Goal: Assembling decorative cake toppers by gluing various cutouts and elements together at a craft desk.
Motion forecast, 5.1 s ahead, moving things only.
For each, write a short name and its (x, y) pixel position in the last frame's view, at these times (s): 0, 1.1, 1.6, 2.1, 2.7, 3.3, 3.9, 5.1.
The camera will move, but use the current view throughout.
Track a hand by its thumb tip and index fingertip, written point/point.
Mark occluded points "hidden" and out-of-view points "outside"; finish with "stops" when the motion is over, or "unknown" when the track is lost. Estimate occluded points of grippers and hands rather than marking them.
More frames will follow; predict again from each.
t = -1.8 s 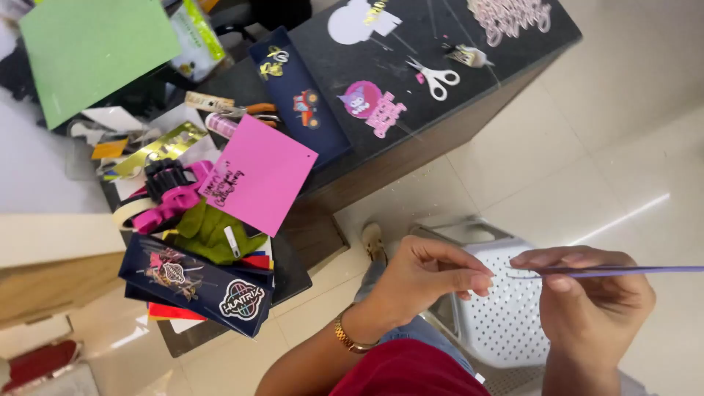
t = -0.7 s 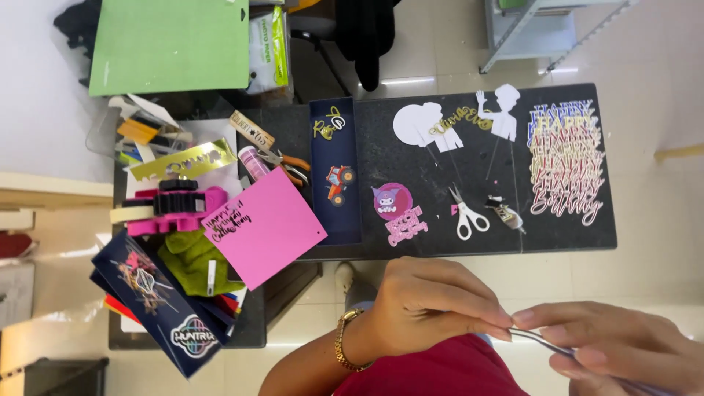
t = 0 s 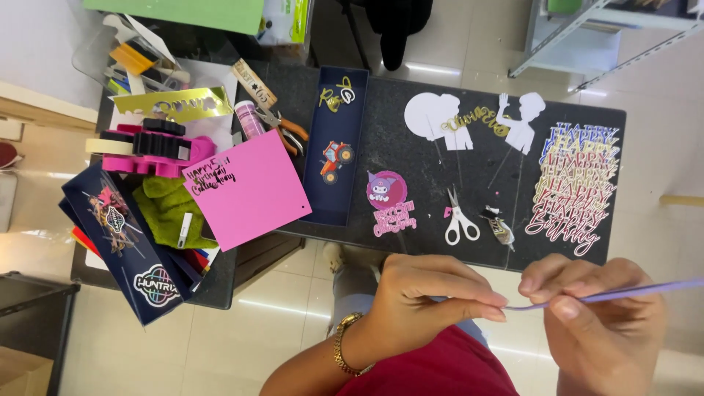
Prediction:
purple tweezers: (611, 295) (410, 220) (404, 218) (401, 217) (407, 217) (413, 215) (420, 210) (416, 226)
left hand: (501, 318)/(504, 301) (376, 218)/(379, 214) (375, 216)/(379, 216) (374, 219)/(381, 216) (372, 219)/(379, 216) (385, 216)/(385, 209) (385, 217)/(389, 214) (376, 215)/(377, 214)
right hand: (557, 308)/(573, 293) (401, 226)/(408, 230) (405, 226)/(411, 230) (405, 227)/(412, 229) (412, 229)/(418, 231) (415, 233)/(418, 231) (425, 229)/(424, 227) (402, 242)/(403, 244)

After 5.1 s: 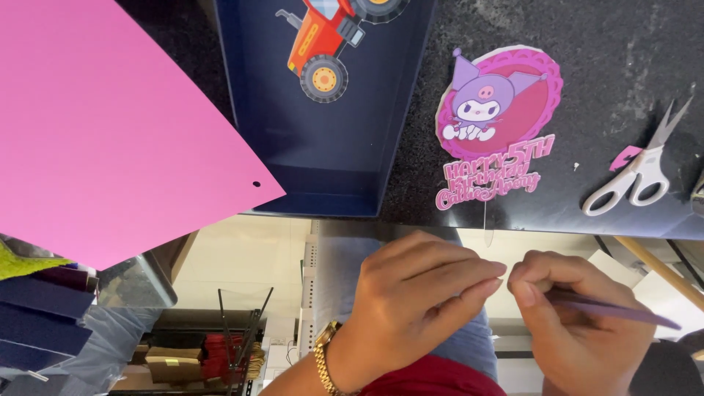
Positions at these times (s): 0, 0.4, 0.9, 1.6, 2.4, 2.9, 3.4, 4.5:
purple tweezers: (605, 309) (572, 314) (651, 163) (581, 126) stops
small white scissors: (642, 167) (642, 167) (642, 167) (642, 167) (660, 322) (600, 359) (609, 369) (591, 321)
left hand: (498, 286)/(498, 276) (492, 274)/(491, 280) (499, 283)/(501, 289) (543, 294)/(544, 297) (571, 317)/(581, 321) (581, 329)/(594, 327) (585, 337)/(591, 334) (590, 383)/(608, 383)
right hand: (518, 279)/(519, 281) (510, 274)/(512, 283) (619, 180)/(648, 154) (615, 199)/(651, 191) (613, 335)/(631, 271) outside/(557, 321) outside/(563, 355) (570, 356)/(548, 305)

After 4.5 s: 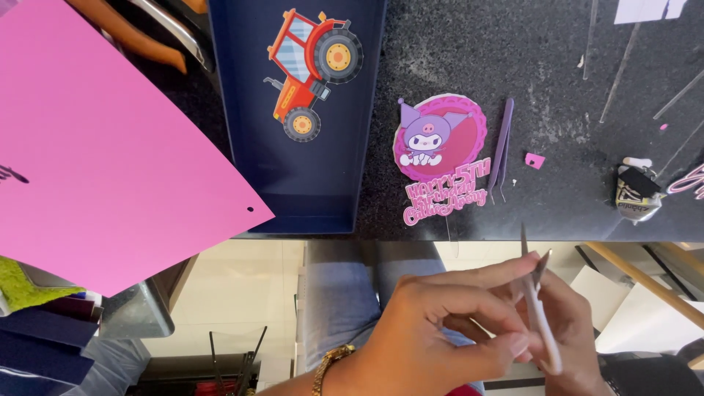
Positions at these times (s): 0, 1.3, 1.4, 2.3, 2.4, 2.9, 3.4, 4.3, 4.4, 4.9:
small white scissors: (536, 306) (541, 353) (542, 353) (541, 352) (541, 352) (538, 350) (541, 355) (579, 220) (568, 206) (575, 189)
left hand: (516, 340)/(527, 336) (507, 322)/(513, 325) (508, 323)/(514, 326) (506, 325)/(516, 325) (508, 326)/(518, 326) (502, 321)/(514, 323) (505, 326)/(515, 327) (481, 309)/(481, 314) (470, 306)/(473, 311) (488, 332)/(493, 336)
right hand: (520, 336)/(506, 299) (543, 386)/(504, 330) (544, 387)/(505, 330) (546, 385)/(503, 329) (547, 385)/(503, 332) (549, 388)/(500, 333) (544, 385)/(505, 330) (544, 248)/(580, 218) (550, 229)/(586, 217) (559, 257)/(572, 245)

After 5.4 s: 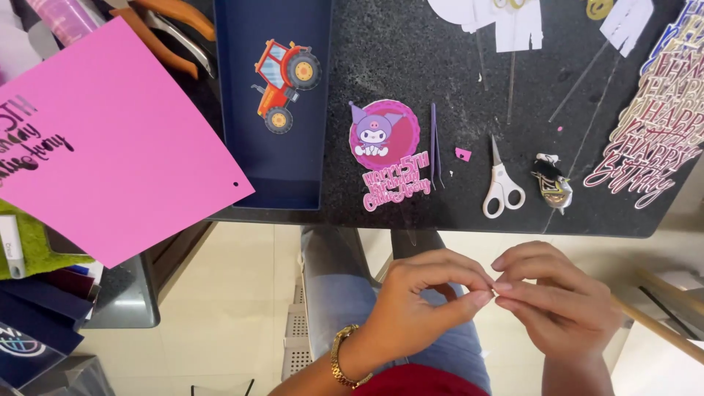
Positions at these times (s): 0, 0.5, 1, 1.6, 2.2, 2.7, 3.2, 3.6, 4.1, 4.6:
tiny pink paper cutout: (494, 290) (489, 264) (480, 259) (481, 250) (486, 249) (490, 248) (493, 252) (453, 185) hidden hidden
left hand: (486, 293)/(489, 294) (480, 266)/(488, 267) (473, 262)/(483, 257) (476, 254)/(482, 247) (485, 246)/(489, 225) (479, 249)/(489, 243) (480, 258)/(492, 249) (426, 203)/(455, 191) (341, 191)/(385, 178) (331, 251)/(394, 234)
right hand: (494, 298)/(499, 287) (488, 271)/(495, 270) (481, 267)/(484, 256) (485, 258)/(487, 259) (489, 235)/(492, 234) (488, 249)/(507, 248) (490, 256)/(505, 251) (404, 297)/(395, 293) (328, 301)/(333, 303) (365, 276)/(377, 278)

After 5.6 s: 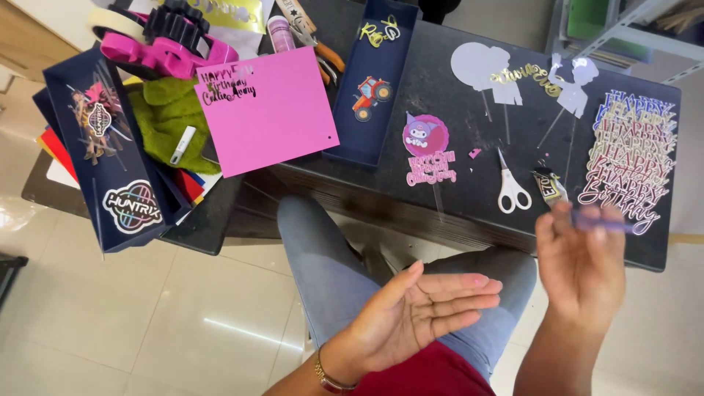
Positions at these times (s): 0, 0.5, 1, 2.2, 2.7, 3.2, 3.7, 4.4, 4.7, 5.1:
purple tweezers: (594, 222) (608, 326) (594, 316) (587, 305) (562, 306) (558, 304) (561, 307) (548, 302) stops
tiny pink paper cutout: (480, 282) (525, 326) (525, 311) (504, 278) (506, 280) (502, 280) (494, 285) (488, 283) stops
left hand: (424, 261)/(487, 282) (464, 299)/(529, 326) (471, 288)/(525, 313) (485, 295)/(509, 282) (490, 301)/(506, 281) (488, 300)/(504, 281) (492, 296)/(501, 287) (486, 288)/(499, 277) stops
right hand: (589, 231)/(600, 208) (583, 335)/(595, 322) (569, 325)/(582, 315) (571, 312)/(582, 297) (549, 309)/(558, 294) (540, 307)/(551, 292) (538, 306)/(552, 295) (532, 306)/(541, 289) stops

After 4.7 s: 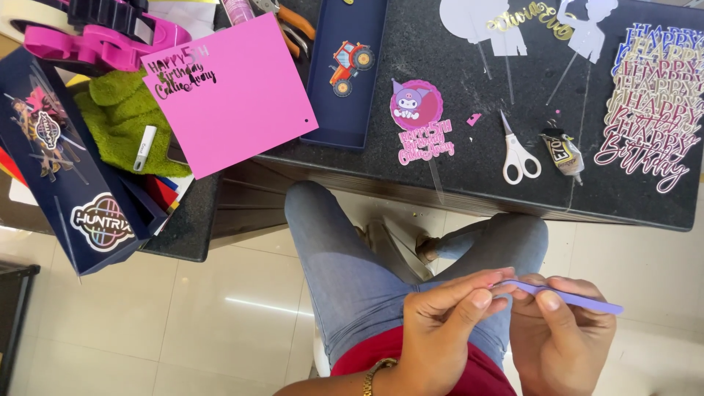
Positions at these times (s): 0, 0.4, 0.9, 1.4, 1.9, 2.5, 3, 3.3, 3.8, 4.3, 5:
purple tweezers: (559, 295) (560, 297) (521, 294) (378, 242) (297, 243) (287, 172) (304, 204) (338, 213) (369, 252) hidden hidden
purple and pink glue bottle: (238, 11) (238, 11) (238, 11) (238, 11) (238, 11) outside outside outside outside (660, 332) (687, 361)
clear plastic bottle cap: hidden hidden hidden hidden hidden outside (441, 21) (429, 42) (431, 50) stops
tiny pink paper cutout: (491, 283) (488, 279) (409, 236) (348, 202) (275, 209) (275, 190) (276, 176) (316, 171) (360, 190) hidden hidden
left hand: (489, 293)/(501, 275) (488, 290)/(502, 277) (500, 272)/(502, 273) (363, 215)/(369, 223) (287, 218)/(290, 229) (271, 152)/(278, 158) (288, 183)/(296, 189) (327, 183)/(332, 193) (369, 211)/(369, 231) (522, 339)/(518, 350) (595, 384)/(585, 388)
right hand: (543, 299)/(553, 281) (542, 299)/(556, 284) (502, 291)/(516, 292) (460, 167)/(460, 156) (229, 4)/(244, 12) outside outside outside outside (636, 353)/(681, 298) (676, 370)/outside

